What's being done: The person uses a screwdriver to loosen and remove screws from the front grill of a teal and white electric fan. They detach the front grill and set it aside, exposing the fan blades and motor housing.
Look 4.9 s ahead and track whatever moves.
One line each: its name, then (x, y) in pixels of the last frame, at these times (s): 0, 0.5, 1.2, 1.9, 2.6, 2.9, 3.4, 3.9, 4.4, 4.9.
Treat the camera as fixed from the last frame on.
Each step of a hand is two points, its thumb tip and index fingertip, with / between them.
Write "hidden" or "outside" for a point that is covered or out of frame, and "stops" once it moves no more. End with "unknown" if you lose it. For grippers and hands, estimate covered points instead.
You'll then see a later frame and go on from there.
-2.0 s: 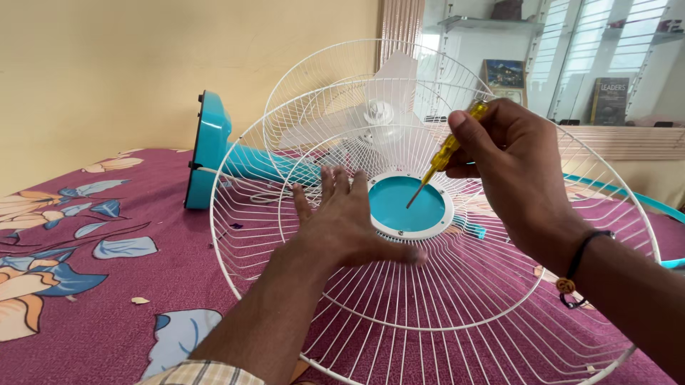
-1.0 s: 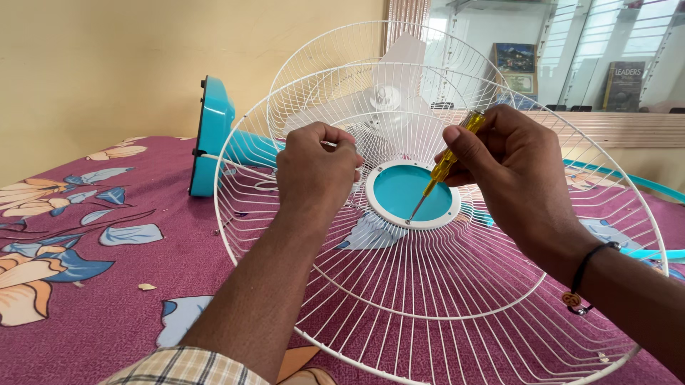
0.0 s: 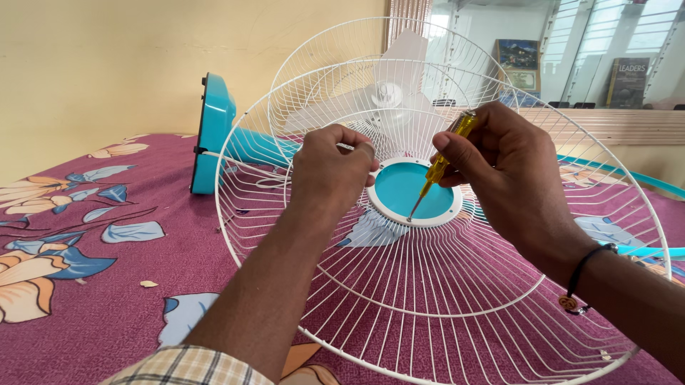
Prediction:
yellow screwdriver: (440, 165) (439, 164) (441, 165) (442, 167) (416, 175) (430, 173) (478, 149) (452, 164) (460, 162) (443, 173)
white wire front grill with teal hub: (414, 194) (417, 194) (412, 196) (413, 196) (415, 201) (417, 205) stops
left hand: (366, 149)/(367, 150) (367, 153)/(366, 155) (363, 145)/(363, 149) (351, 138)/(345, 132) (349, 144)/(340, 136) (356, 150)/(348, 145) (364, 160)/(355, 156) (378, 178)/(369, 169) (366, 182)/(365, 169) (369, 180)/(364, 168)
right hand: (443, 142)/(454, 149) (437, 155)/(451, 109) (437, 158)/(454, 107) (430, 160)/(463, 122) (414, 173)/(402, 139) (429, 172)/(419, 120) (483, 130)/(512, 108) (451, 155)/(468, 115) (459, 149)/(480, 108) (442, 165)/(458, 126)

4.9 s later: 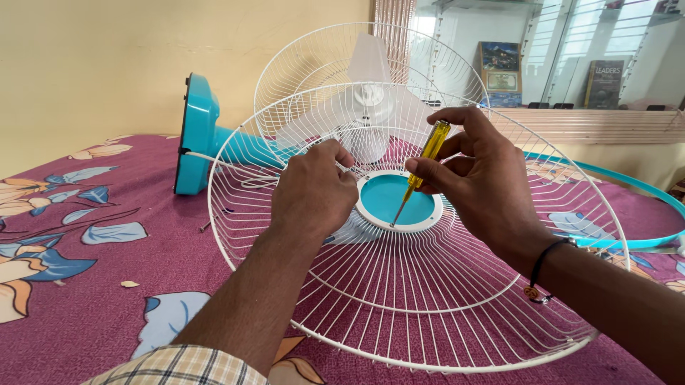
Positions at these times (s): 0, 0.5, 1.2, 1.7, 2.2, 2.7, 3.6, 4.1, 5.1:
yellow screwdriver: (420, 171) (411, 169) (424, 165) (425, 174) (419, 175) (404, 173) (404, 148) (430, 159) (424, 172)
left hand: (349, 178)/(344, 167) (347, 179)/(344, 169) (345, 173)/(342, 164) (345, 173)/(342, 162) (331, 154)/(320, 137) (302, 78)/(316, 96) (403, 120)/(395, 111) (402, 124)/(398, 122) (316, 157)/(314, 144)
right hand: (418, 163)/(433, 124) (408, 166)/(416, 118) (434, 156)/(445, 115) (419, 160)/(457, 128) (416, 163)/(449, 132) (401, 170)/(412, 128) (437, 147)/(438, 113) (437, 151)/(442, 111) (428, 158)/(447, 139)

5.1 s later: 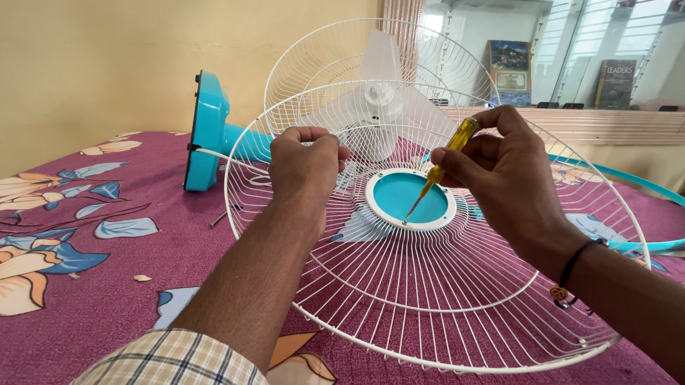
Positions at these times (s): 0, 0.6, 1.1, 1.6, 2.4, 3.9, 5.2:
yellow screwdriver: (439, 169) (430, 169) (445, 152) (447, 168) (438, 170) (438, 170) (430, 167)
left hand: (331, 152)/(329, 139) (332, 154)/(329, 141) (332, 149)/(331, 137) (348, 139)/(348, 132) (343, 143)/(343, 132) (345, 143)/(339, 136) (344, 146)/(337, 138)
right hand: (444, 155)/(464, 135) (435, 158)/(431, 119) (464, 139)/(466, 97) (440, 147)/(478, 132) (435, 155)/(460, 131) (434, 153)/(467, 129) (429, 154)/(444, 127)

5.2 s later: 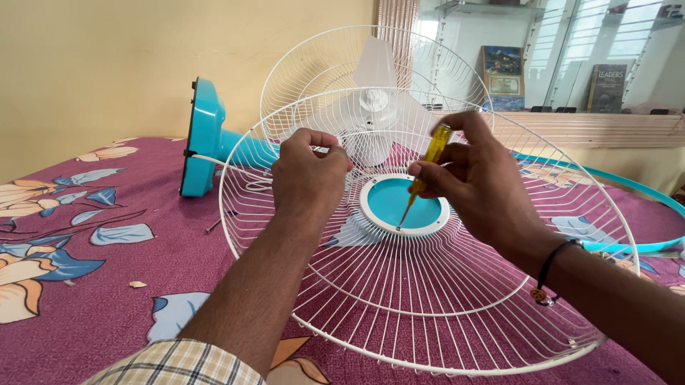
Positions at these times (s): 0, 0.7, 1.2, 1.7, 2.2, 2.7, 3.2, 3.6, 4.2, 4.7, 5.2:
yellow screwdriver: (423, 174) (435, 174) (428, 178) (429, 179) (430, 177) (424, 179) (476, 144) (479, 181) (460, 205) (465, 207) (461, 245)
left hand: (339, 154)/(332, 146) (337, 151)/(331, 144) (338, 151)/(333, 144) (338, 150)/(333, 143) (338, 151)/(333, 144) (339, 153)/(332, 146) (390, 197)/(387, 181) (381, 223)/(389, 200) (399, 237)/(404, 228) (400, 234)/(394, 228) (368, 209)/(387, 182)
right hand: (422, 162)/(436, 135) (432, 158)/(454, 134) (427, 164)/(451, 137) (431, 163)/(447, 139) (432, 160)/(451, 135) (426, 170)/(436, 142) (483, 122)/(504, 108) (489, 198)/(492, 189) (474, 222)/(485, 214) (475, 226)/(488, 192) (459, 256)/(458, 215)

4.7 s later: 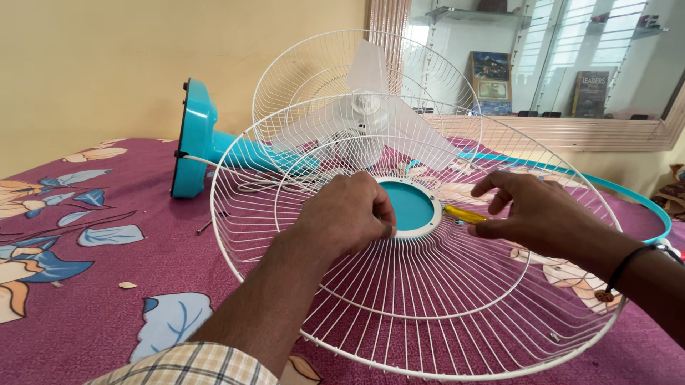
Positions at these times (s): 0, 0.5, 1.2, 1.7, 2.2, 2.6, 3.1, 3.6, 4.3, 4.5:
yellow screwdriver: (456, 212) (452, 250) (595, 167) (626, 232) (560, 227) (575, 233) stops
left hand: (393, 238)/(387, 232) (362, 213)/(381, 186) (381, 211)/(377, 191) (401, 224)/(377, 194) (391, 257)/(380, 201) (389, 259)/(380, 201) (389, 259)/(374, 205) (383, 261)/(364, 205) (373, 257)/(364, 202) (371, 261)/(365, 203)
right hand: (466, 231)/(479, 198) (450, 260)/(449, 220) (634, 144)/(620, 154) (675, 244)/(670, 249) (568, 238)/(597, 242) (629, 191)/(630, 188) (431, 198)/(432, 197) (391, 242)/(389, 244) (392, 247)/(395, 248) (401, 247)/(399, 248)

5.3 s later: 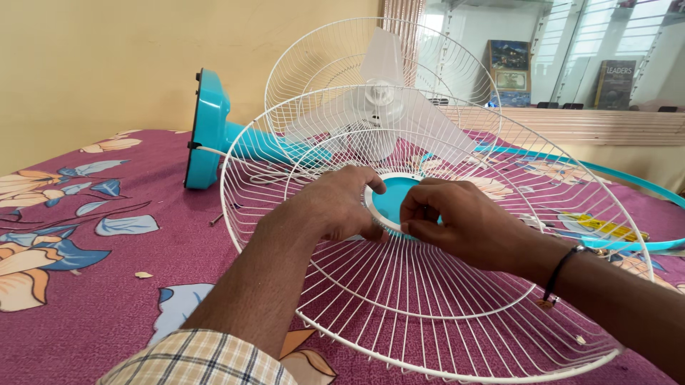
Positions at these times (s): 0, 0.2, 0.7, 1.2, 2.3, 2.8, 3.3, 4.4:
yellow screwdriver: (594, 224) (594, 224) (594, 224) (594, 224) (594, 224) (594, 224) (594, 224) (614, 206)
small metal screw: (404, 226) (410, 215) (422, 176) (419, 174) hidden hidden hidden hidden
left hand: (386, 249)/(378, 192) (387, 249)/(380, 192) (421, 183)/(412, 177) (413, 184)/(404, 180) (418, 245)/(397, 185) (414, 245)/(390, 189) (421, 237)/(394, 187) (410, 209)/(387, 187)
right hand: (406, 227)/(408, 223) (411, 218)/(415, 223) (434, 173)/(431, 181) (433, 174)/(424, 190) (647, 151)/(621, 163) (619, 250)/(615, 252) (618, 248)/(605, 251) (605, 219)/(609, 215)

